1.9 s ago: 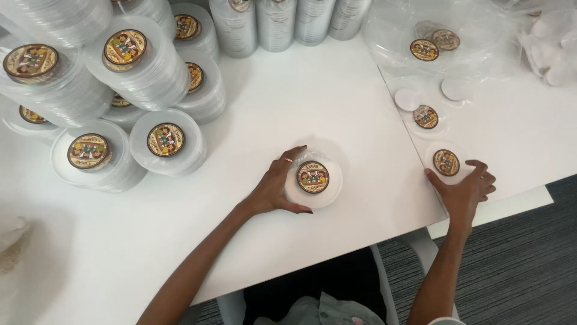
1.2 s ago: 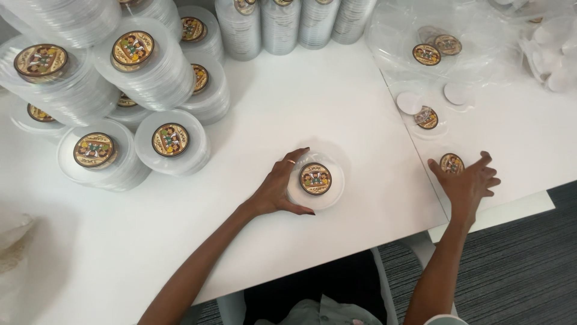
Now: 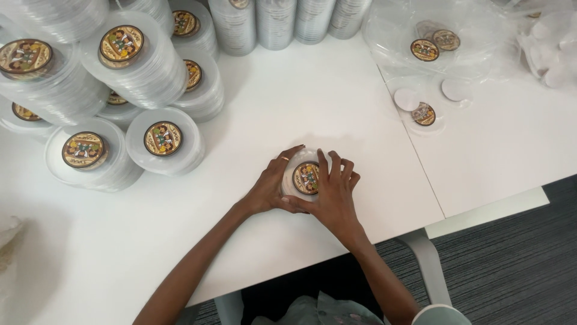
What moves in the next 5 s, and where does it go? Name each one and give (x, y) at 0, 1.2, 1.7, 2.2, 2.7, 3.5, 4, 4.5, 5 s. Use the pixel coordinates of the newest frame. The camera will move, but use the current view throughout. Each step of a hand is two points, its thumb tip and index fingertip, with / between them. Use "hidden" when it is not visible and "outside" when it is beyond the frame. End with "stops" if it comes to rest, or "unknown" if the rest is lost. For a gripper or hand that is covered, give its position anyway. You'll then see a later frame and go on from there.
clear lid with round sticker: (407, 98) (362, 133) (377, 140) (324, 176) (319, 180) (313, 181) stops
right hand: (283, 203)/(322, 156) (356, 166)/(355, 159) (415, 145)/(405, 144) (364, 168)/(356, 173) (342, 172)/(344, 159) (339, 175)/(340, 162) (406, 125)/(439, 110) (398, 119)/(448, 100) (418, 118)/(462, 105)

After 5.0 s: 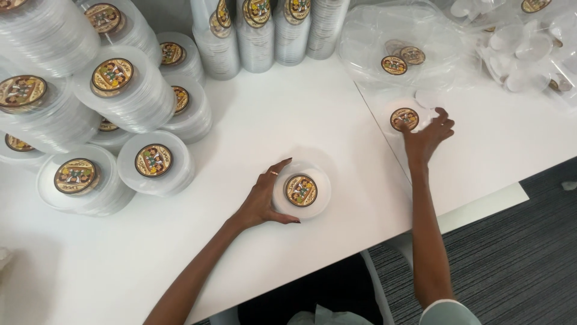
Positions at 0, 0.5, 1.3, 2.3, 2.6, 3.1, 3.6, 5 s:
clear lid with round sticker: (405, 120) (321, 182) (296, 189) (300, 188) (301, 187) (300, 188) hidden hidden
clear lid with round sticker: (428, 97) (428, 97) (428, 97) (427, 96) (415, 109) (344, 148) (310, 187) (313, 181)
right hand: (397, 126)/(436, 111) (343, 179)/(347, 163) (322, 185)/(326, 173) (403, 121)/(421, 108) (404, 125)/(405, 122) (383, 156)/(378, 153) (338, 182)/(335, 176) (404, 152)/(424, 136)

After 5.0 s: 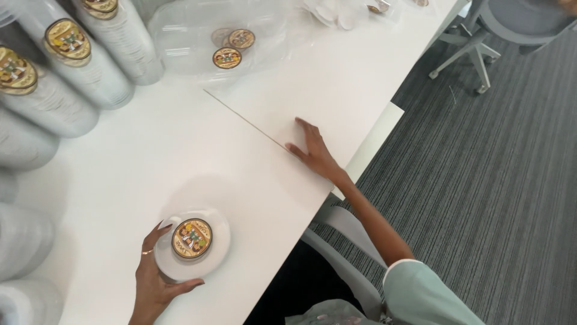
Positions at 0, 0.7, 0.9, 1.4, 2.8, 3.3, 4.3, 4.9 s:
stack of clear labelled lids: (192, 244) (197, 241) (195, 243) (197, 256) (189, 243) (190, 244) (187, 249) (186, 251)
clear lid with round sticker: hidden hidden hidden (333, 19) (193, 220) (185, 239) (183, 246) (182, 248)
left hand: (206, 280)/(168, 228) (209, 279)/(174, 225) (207, 281)/(177, 229) (206, 290)/(176, 237) (205, 279)/(167, 223) (207, 282)/(170, 222) (203, 287)/(162, 222) (126, 259)/(141, 230)
right hand: (287, 145)/(298, 119) (299, 7)/(323, 11) (321, 38)/(321, 45) (335, 52)/(331, 32) (237, 196)/(230, 200) (214, 215)/(211, 199) (211, 209)/(203, 202) (303, 10)/outside

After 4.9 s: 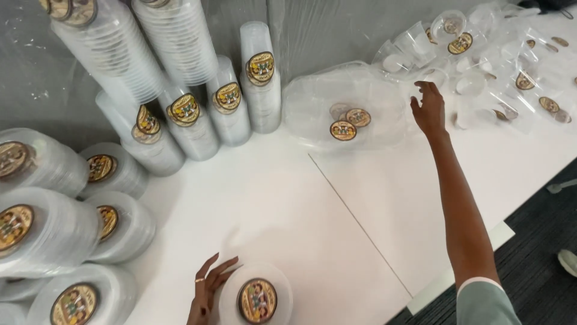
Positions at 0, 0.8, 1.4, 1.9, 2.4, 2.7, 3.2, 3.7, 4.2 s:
clear lid with round sticker: hidden (415, 50) (298, 225) (281, 234) (281, 234) (281, 234) (281, 234) (281, 234) (269, 224)
clear lid with round sticker: hidden hidden (302, 225) (330, 252) stops
clear lid with round sticker: hidden hidden hidden hidden (413, 125) (413, 129) (375, 215) (365, 208) (365, 208)
left hand: (201, 282)/(216, 255) (217, 294)/(225, 264) (220, 287)/(226, 257) (221, 284)/(230, 256) (206, 275)/(230, 260) (213, 280)/(231, 256) (222, 277)/(237, 252) (219, 273)/(239, 254) (215, 275)/(235, 254)
right hand: (415, 96)/(417, 82) (421, 63)/(428, 60) (318, 244)/(308, 230) (395, 194)/(400, 174) (403, 129)/(414, 112) (402, 143)/(408, 139) (354, 233)/(351, 224) (326, 226)/(322, 214) (278, 255)/(271, 211)

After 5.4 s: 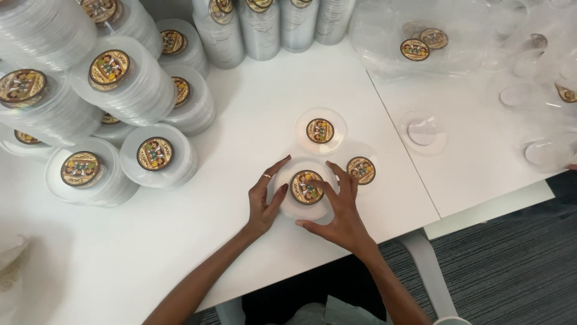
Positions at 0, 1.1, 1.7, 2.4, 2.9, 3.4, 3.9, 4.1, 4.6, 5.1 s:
clear lid with round sticker: (361, 170) (361, 170) (315, 191) (311, 190) (313, 191) (317, 190) hidden hidden hidden hidden
clear lid with round sticker: (320, 131) (320, 131) (320, 131) (320, 131) (320, 128) (334, 128) (305, 192) stops
left hand: (285, 186)/(285, 160) (298, 199)/(292, 161) (298, 198)/(291, 161) (297, 197)/(293, 160) (300, 198)/(293, 161) (302, 198)/(296, 162) (287, 185)/(294, 160) (270, 174)/(293, 160) (297, 197)/(294, 161) (296, 197)/(295, 162)
right hand: (297, 226)/(307, 184) (340, 190)/(369, 151) (299, 225)/(321, 166) (294, 227)/(312, 166) (313, 149)/(330, 108) (321, 153)/(337, 112) (297, 229)/(304, 172) (297, 229)/(306, 172) (388, 142)/(426, 123) (395, 129)/(428, 120)

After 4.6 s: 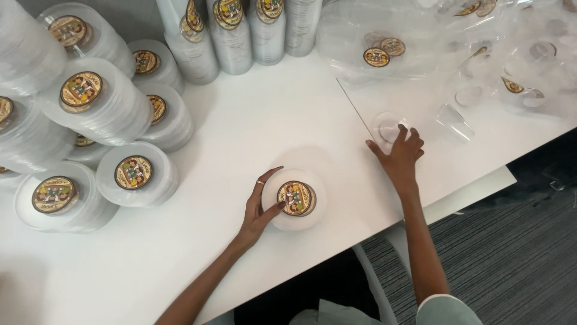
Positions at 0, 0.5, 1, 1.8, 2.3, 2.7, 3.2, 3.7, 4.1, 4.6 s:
stack of clear labelled lids: (294, 199) (293, 201) (295, 201) (296, 202) (297, 203) (298, 204) (335, 252) (323, 245) (145, 208) (56, 185)
clear lid with round sticker: (391, 130) (392, 127) (366, 168) (307, 199) (299, 201) (298, 204) (334, 254) (319, 254) (132, 223) (37, 184)
left hand: (285, 205)/(279, 171) (284, 206)/(279, 171) (286, 206)/(281, 171) (284, 210)/(281, 174) (258, 199)/(270, 170) (277, 205)/(278, 175) (314, 249)/(320, 214) (305, 242)/(295, 208) (110, 220)/(88, 190) (19, 182)/(24, 172)
right hand: (366, 145)/(399, 125) (372, 132)/(401, 121) (398, 183)/(362, 136) (327, 222)/(342, 164) (323, 190)/(318, 169) (320, 190)/(312, 174) (355, 247)/(372, 233) (337, 241)/(339, 209) (185, 190)/(180, 158) (78, 175)/(90, 148)

